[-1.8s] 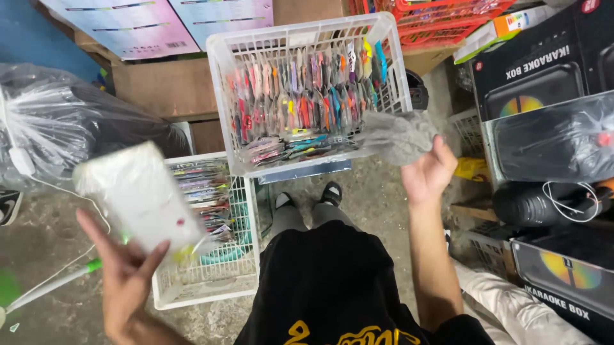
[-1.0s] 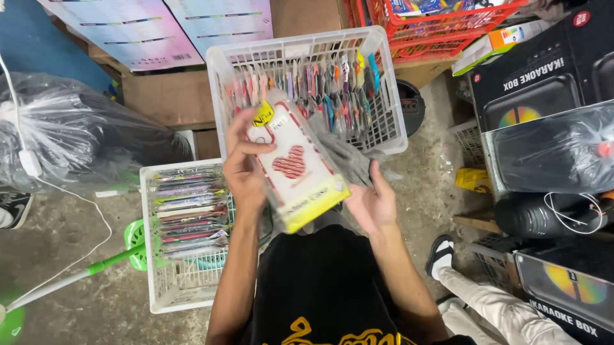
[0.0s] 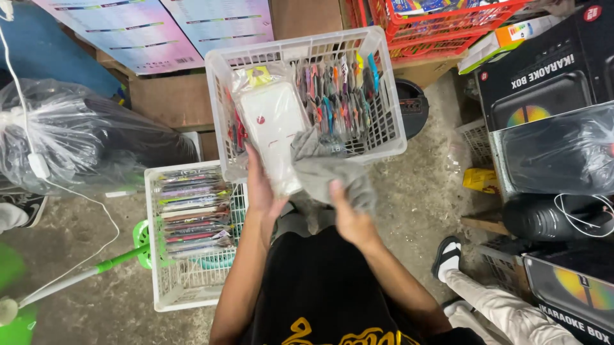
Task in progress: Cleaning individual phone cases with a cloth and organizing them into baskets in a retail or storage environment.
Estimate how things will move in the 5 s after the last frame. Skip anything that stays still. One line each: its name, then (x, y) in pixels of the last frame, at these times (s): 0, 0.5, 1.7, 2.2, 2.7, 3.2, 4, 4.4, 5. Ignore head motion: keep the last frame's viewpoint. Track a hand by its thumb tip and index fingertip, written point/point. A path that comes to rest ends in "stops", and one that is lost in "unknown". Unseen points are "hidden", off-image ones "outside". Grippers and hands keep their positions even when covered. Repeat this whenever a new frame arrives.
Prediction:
grey cleaning cloth: (334, 176) (386, 165) (327, 187) (336, 195) (342, 179) (345, 189) (343, 167) (343, 161) (345, 169)
packaged red heart phone case: (273, 129) (281, 123) (290, 120) (308, 128) (315, 134) (317, 148) (317, 171) (304, 151) hidden
left hand: (248, 146)/(282, 129) (254, 135)/(297, 115) (248, 134)/(299, 117) (277, 144)/(318, 129) (277, 148)/(309, 129) (280, 140)/(323, 119) (303, 186)/(292, 114) (297, 190)/(327, 141) (300, 178)/(312, 120)
right hand: (335, 184)/(335, 182) (375, 176)/(379, 160) (308, 211)/(303, 189) (309, 193)/(303, 180) (312, 175)/(308, 163) (315, 174)/(312, 157) (310, 170)/(303, 155) (310, 171)/(305, 165) (307, 160)/(305, 152)

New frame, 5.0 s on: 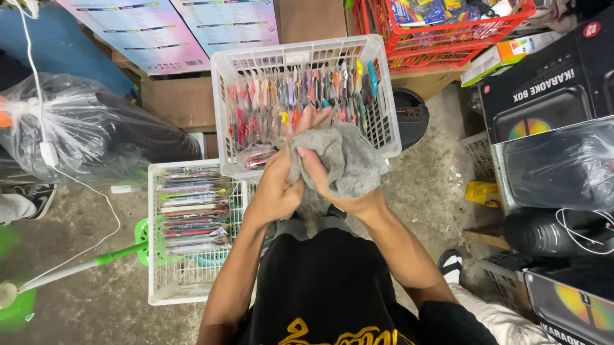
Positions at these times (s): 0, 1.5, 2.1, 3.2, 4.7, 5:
grey cleaning cloth: (342, 159) (334, 157) (345, 188) (355, 138) (320, 171) (323, 156)
packaged red heart phone case: hidden (287, 162) (271, 146) (272, 118) (310, 120) (309, 118)
left hand: (300, 170)/(312, 111) (258, 117)/(294, 109) (229, 106)/(268, 92) (239, 114)/(281, 83) (286, 132)/(316, 118) (289, 144)/(306, 120)
right hand: (306, 150)/(304, 141) (306, 170)/(308, 149) (310, 193)/(313, 168) (346, 163)/(352, 142) (300, 188)/(293, 167) (304, 175)/(297, 153)

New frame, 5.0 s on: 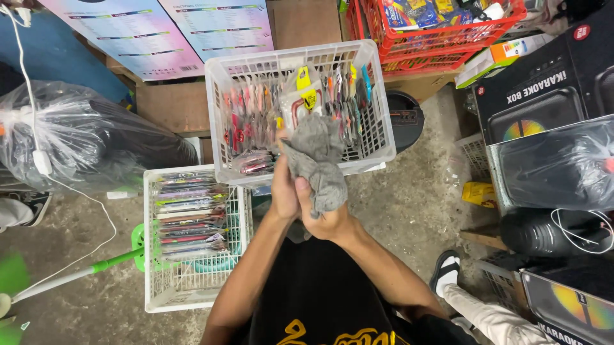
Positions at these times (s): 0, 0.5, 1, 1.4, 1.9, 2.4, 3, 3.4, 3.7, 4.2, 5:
grey cleaning cloth: (318, 161) (313, 159) (311, 146) (329, 133) (359, 122) (377, 144) (387, 145) (382, 148) (362, 150) (359, 150) (370, 159)
packaged red heart phone case: (303, 123) (303, 130) (290, 160) (287, 161) (302, 153) (321, 106) (338, 162) (338, 163) (320, 161) (320, 161) hidden
clear phone case in holographic-top packet: hidden hidden hidden hidden hidden hidden hidden hidden hidden (191, 252) (184, 267)
left hand: (284, 149)/(301, 125) (271, 143)/(284, 89) (293, 161)/(288, 105) (297, 162)/(281, 110) (301, 125)/(303, 120) (320, 102)/(315, 96) (325, 163)/(327, 161) (324, 170)/(331, 168) (276, 168)/(281, 166) (189, 246)/(191, 250) (181, 262)/(175, 269)
right hand: (299, 180)/(291, 158) (293, 180)/(283, 161) (298, 168)/(288, 159) (312, 144)/(307, 139) (363, 115)/(354, 108) (383, 127)/(375, 130) (389, 132)/(384, 138) (382, 135)/(379, 141) (354, 145)/(359, 145) (358, 133)/(360, 129) (382, 147)/(382, 135)

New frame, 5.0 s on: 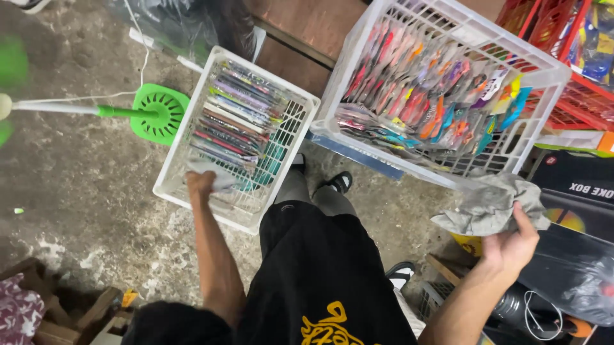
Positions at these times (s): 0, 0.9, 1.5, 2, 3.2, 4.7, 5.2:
grey cleaning cloth: (489, 204) (433, 230) (519, 217) (476, 215) (463, 232) (584, 237) (596, 231)
clear phone case in holographic-top packet: (213, 175) (480, 136) (502, 140) (525, 148) (533, 174) (533, 217) (469, 189)
left hand: (214, 171)/(203, 172) (433, 146)/(481, 119) (488, 134)/(519, 142) (514, 152)/(544, 153) (497, 156)/(537, 184) (537, 176)/(582, 158) (471, 194)/(459, 183)
right hand: (517, 205)/(521, 190) (483, 203)/(478, 183) (520, 236)/(518, 221) (454, 228)/(456, 221) (444, 236)/(450, 228) (555, 216)/(576, 218) (559, 216)/(583, 218)

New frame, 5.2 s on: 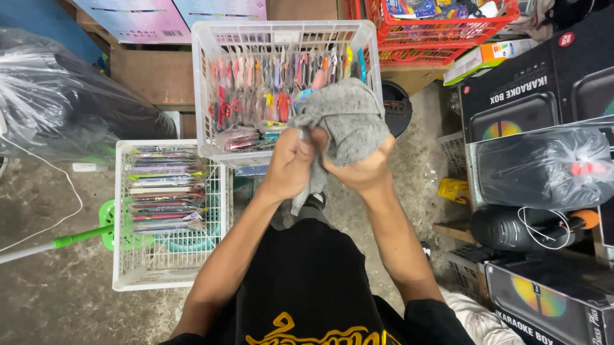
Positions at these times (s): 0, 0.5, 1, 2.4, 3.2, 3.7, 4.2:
grey cleaning cloth: (347, 121) (373, 106) (334, 133) (309, 205) (342, 145) (311, 171) (318, 176)
clear phone case in holographic-top packet: (311, 144) (313, 158) (296, 143) (295, 95) (293, 91) (279, 89) (300, 92)
left hand: (304, 146)/(313, 144) (310, 140)/(328, 111) (269, 92)/(310, 100) (254, 91)/(310, 72) (267, 96)/(309, 71) (249, 91)/(291, 62) (247, 98)/(312, 73)
right hand: (322, 124)/(326, 116) (346, 95)/(345, 88) (316, 140)/(317, 132) (310, 184)/(305, 170) (326, 151)/(327, 131) (302, 192)/(295, 188) (294, 181)/(295, 177)

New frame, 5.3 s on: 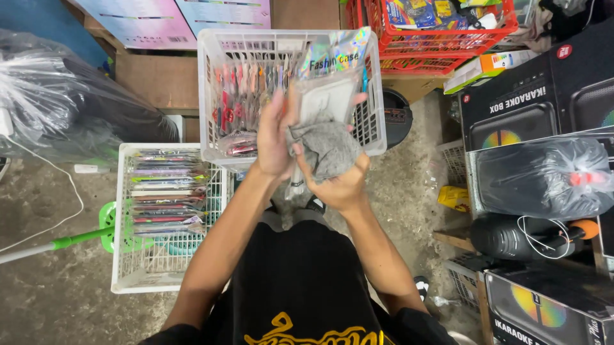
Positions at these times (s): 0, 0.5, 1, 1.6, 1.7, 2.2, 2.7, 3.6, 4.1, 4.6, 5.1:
grey cleaning cloth: (327, 150) (363, 135) (382, 127) (375, 123) (375, 120) (360, 123) (325, 175) (396, 168) (403, 174) (383, 179) (327, 172)
clear phone case in holographic-top packet: (322, 110) (329, 162) (341, 153) (321, 164) (320, 161) (310, 151) (274, 118) (346, 121) (339, 148) (323, 149) hidden
left hand: (277, 91)/(338, 78) (318, 143)/(349, 101) (344, 159)/(366, 111) (342, 146)/(337, 92) (337, 141)/(332, 91) (299, 113)/(314, 114) (250, 71)/(294, 73) (343, 122)/(347, 109) (324, 149)/(323, 148) (222, 145)/(230, 144) (181, 238)/(169, 246)
right hand: (300, 145)/(308, 135) (334, 122)/(343, 116) (354, 112)/(362, 105) (344, 116)/(349, 109) (347, 110)/(352, 105) (334, 117)/(340, 112) (301, 193)/(309, 174) (396, 150)/(398, 153) (402, 163)/(404, 178) (376, 173)/(378, 172) (326, 178)/(329, 169)

